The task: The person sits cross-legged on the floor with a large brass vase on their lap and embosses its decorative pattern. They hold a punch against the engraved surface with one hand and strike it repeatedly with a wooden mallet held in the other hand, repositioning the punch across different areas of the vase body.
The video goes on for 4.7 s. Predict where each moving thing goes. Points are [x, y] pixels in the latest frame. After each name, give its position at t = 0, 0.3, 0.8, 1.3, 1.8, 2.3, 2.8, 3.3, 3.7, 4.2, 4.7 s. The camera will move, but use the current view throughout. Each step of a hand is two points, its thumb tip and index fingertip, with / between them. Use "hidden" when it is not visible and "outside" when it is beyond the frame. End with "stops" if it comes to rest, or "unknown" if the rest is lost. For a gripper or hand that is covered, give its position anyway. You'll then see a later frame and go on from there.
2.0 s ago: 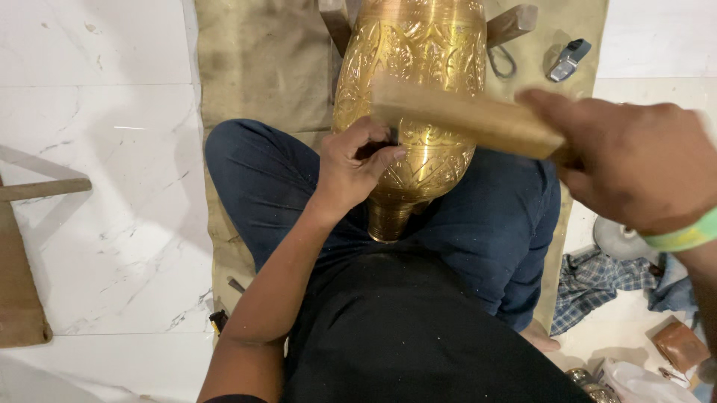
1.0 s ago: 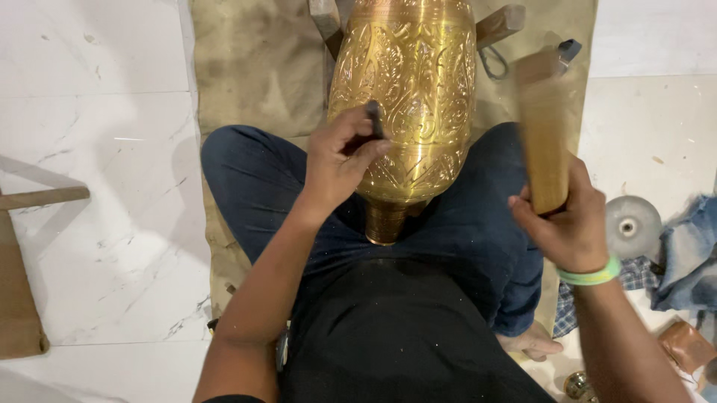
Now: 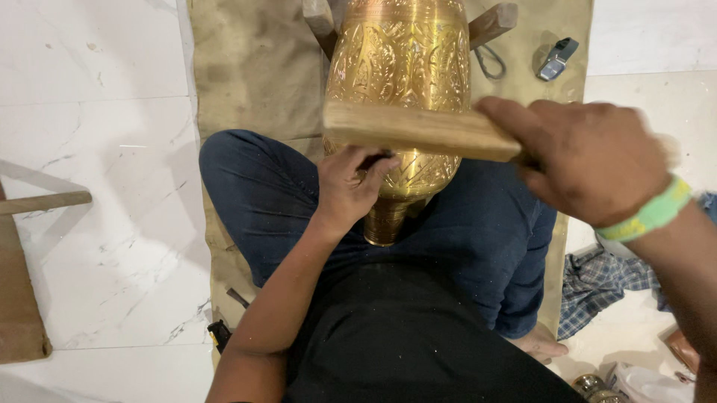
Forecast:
wooden stick mallet: [487, 137] [509, 134] [500, 128] [471, 111] [490, 149] [485, 142] [494, 131] [462, 134] [493, 132] [503, 170] [558, 164]
dark metal punch: [384, 153] [392, 151] [383, 149] [386, 156] [385, 163] [395, 158] [387, 155] [386, 157] [396, 157] [403, 162] [415, 134]
left hand: [397, 161]/[387, 141] [397, 169]/[392, 149] [396, 164]/[387, 143] [394, 168]/[386, 149] [394, 168]/[384, 151] [399, 175]/[395, 153] [396, 169]/[388, 148] [397, 170]/[386, 159] [402, 174]/[395, 151] [401, 180]/[398, 156] [425, 161]/[416, 131]
right hand: [507, 153]/[484, 86] [522, 178]/[521, 116] [529, 173]/[530, 102] [508, 156]/[489, 90] [523, 175]/[502, 112] [504, 172]/[507, 117] [522, 175]/[523, 107] [495, 171]/[473, 105] [504, 190]/[497, 124] [505, 189]/[529, 126] [489, 206]/[528, 178]

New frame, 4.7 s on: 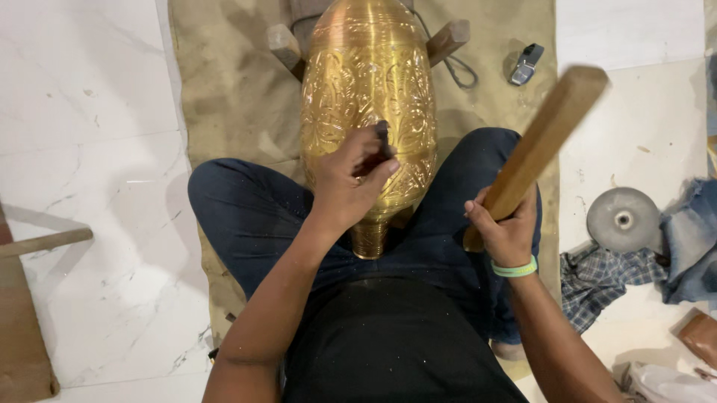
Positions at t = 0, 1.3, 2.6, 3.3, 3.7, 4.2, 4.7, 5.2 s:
wooden stick mallet: [532, 157] [487, 155] [510, 121] [507, 130] [488, 157] [491, 149] [500, 150] [474, 148]
dark metal punch: [384, 139] [398, 155] [403, 160] [402, 160] [402, 165] [398, 167] [381, 162] [398, 172]
left hand: [397, 164]/[385, 135] [405, 171]/[394, 152] [408, 179]/[401, 151] [407, 178]/[400, 149] [408, 179]/[404, 150] [407, 181]/[395, 163] [394, 180]/[382, 152] [400, 191]/[396, 163]
right hand: [471, 205]/[505, 174] [506, 180]/[509, 108] [505, 186]/[509, 115] [524, 188]/[532, 115] [518, 192]/[505, 126] [514, 189]/[510, 127] [516, 201]/[526, 136] [491, 202]/[512, 159]

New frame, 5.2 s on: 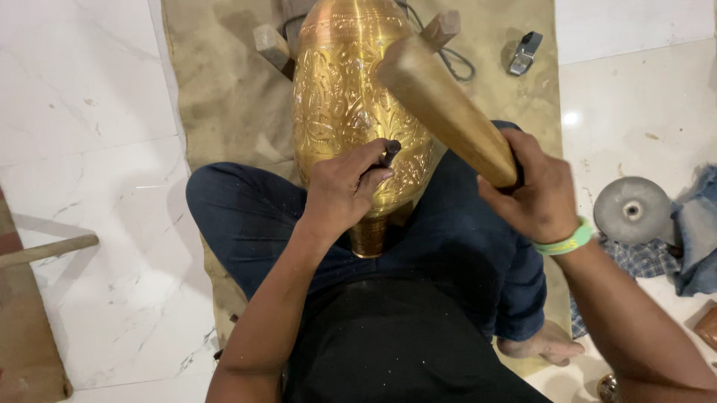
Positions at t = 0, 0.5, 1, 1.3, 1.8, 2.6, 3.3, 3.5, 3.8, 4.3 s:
wooden stick mallet: [465, 129] [476, 150] [473, 162] [478, 145] [468, 144] [469, 162] [464, 166] [470, 169] [482, 154] [523, 174]
dark metal punch: [388, 154] [385, 163] [377, 174] [379, 162] [384, 163] [381, 170] [378, 176] [378, 178] [353, 167] [307, 160]
left hand: [391, 173]/[386, 145] [391, 175]/[383, 151] [387, 178]/[375, 165] [387, 176]/[378, 159] [388, 176]/[382, 157] [390, 179]/[377, 162] [385, 182]/[375, 169] [387, 182]/[375, 171] [369, 175]/[352, 166] [331, 176]/[314, 160]
right hand: [483, 183]/[503, 138] [509, 177]/[492, 116] [495, 188]/[478, 125] [515, 186]/[499, 114] [493, 180]/[487, 111] [505, 197]/[489, 129] [494, 194]/[473, 128] [499, 192]/[479, 134] [518, 199]/[515, 132] [472, 213]/[499, 182]

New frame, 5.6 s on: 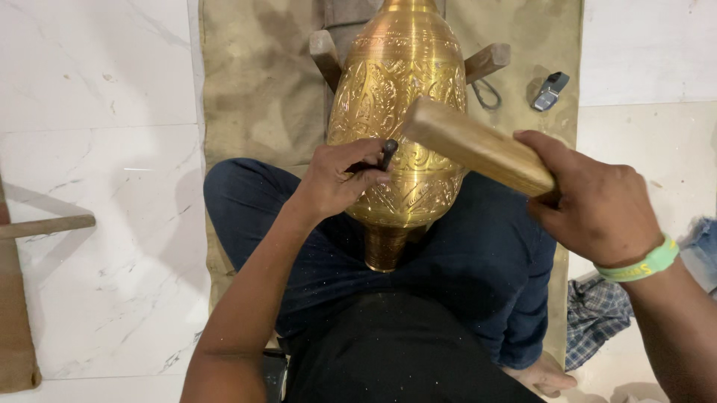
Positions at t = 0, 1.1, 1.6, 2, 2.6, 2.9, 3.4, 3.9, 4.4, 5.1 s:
wooden stick mallet: [515, 166] [527, 125] [519, 215] [537, 218] [498, 167] [491, 174] [530, 208] [508, 222] [494, 189] [534, 209]
dark metal punch: [385, 156] [379, 167] [414, 187] [419, 188] [390, 183] [390, 181] [413, 184] [412, 191] [388, 188] [394, 184]
left hand: [387, 178]/[388, 146] [393, 181]/[380, 157] [391, 192]/[412, 177] [394, 188]/[420, 175] [400, 194]/[387, 174] [402, 194]/[393, 173] [407, 200]/[413, 173] [402, 200]/[422, 179] [395, 196]/[389, 182] [402, 197]/[394, 174]
right hand: [536, 199]/[526, 134] [502, 190]/[505, 114] [499, 225]/[526, 191] [511, 237]/[534, 202] [510, 202]/[522, 144] [497, 214]/[505, 148] [511, 241]/[521, 192] [513, 241]/[530, 192] [507, 218]/[505, 155] [482, 229]/[515, 202]

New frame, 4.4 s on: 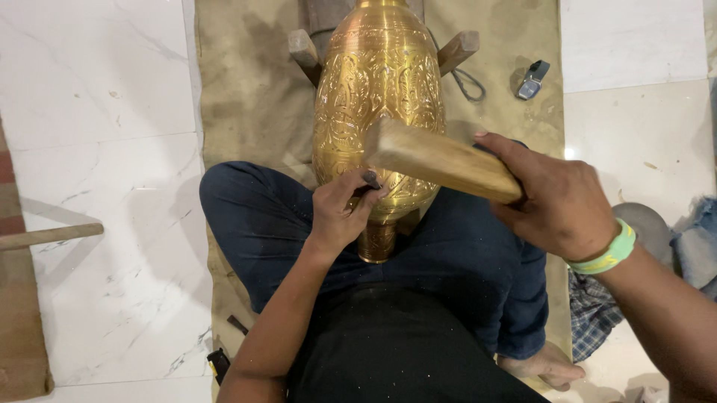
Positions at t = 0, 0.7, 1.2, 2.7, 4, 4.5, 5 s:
wooden stick mallet: [476, 174] [525, 195] [482, 176] [524, 180] [536, 171] [501, 175] [529, 184]
dark metal punch: [373, 181] [379, 177] [377, 182] [379, 187] [414, 157] [408, 162] [394, 169]
left hand: [381, 189]/[372, 175] [388, 190]/[377, 166] [386, 191]/[377, 179] [391, 185]/[377, 176] [413, 177]/[417, 144] [410, 175]/[412, 144] [407, 175]/[396, 152]
right hand: [493, 203]/[483, 137] [473, 219]/[505, 190] [505, 203]/[494, 146] [517, 194]/[497, 137] [496, 221]/[529, 190] [530, 212]/[516, 155] [541, 207]/[524, 149]

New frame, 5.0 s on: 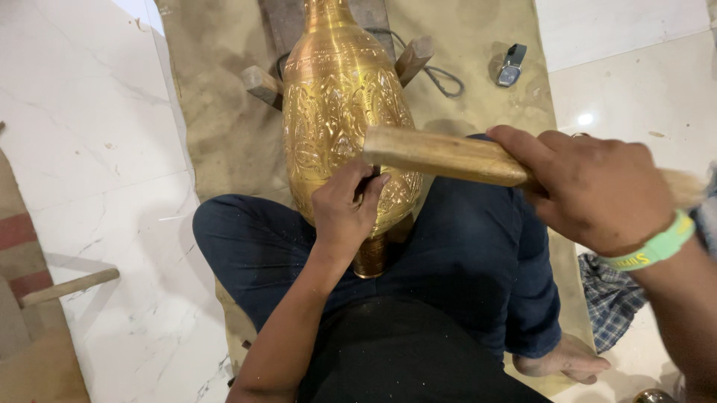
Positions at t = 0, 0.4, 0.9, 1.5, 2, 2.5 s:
wooden stick mallet: [515, 166] [556, 201] [549, 185] [508, 201] [492, 180] [499, 177]
dark metal punch: [375, 171] [281, 157] [326, 168] [340, 143] [281, 158] [345, 176]
left hand: [389, 175]/[374, 154] [305, 168]/[286, 146] [347, 187]/[330, 160] [347, 166]/[340, 151] [307, 174]/[293, 161] [367, 184]/[343, 166]
right hand: [531, 188]/[504, 131] [504, 234]/[537, 194] [487, 222]/[521, 187] [466, 243]/[488, 213] [452, 221]/[474, 189] [456, 220]/[485, 196]

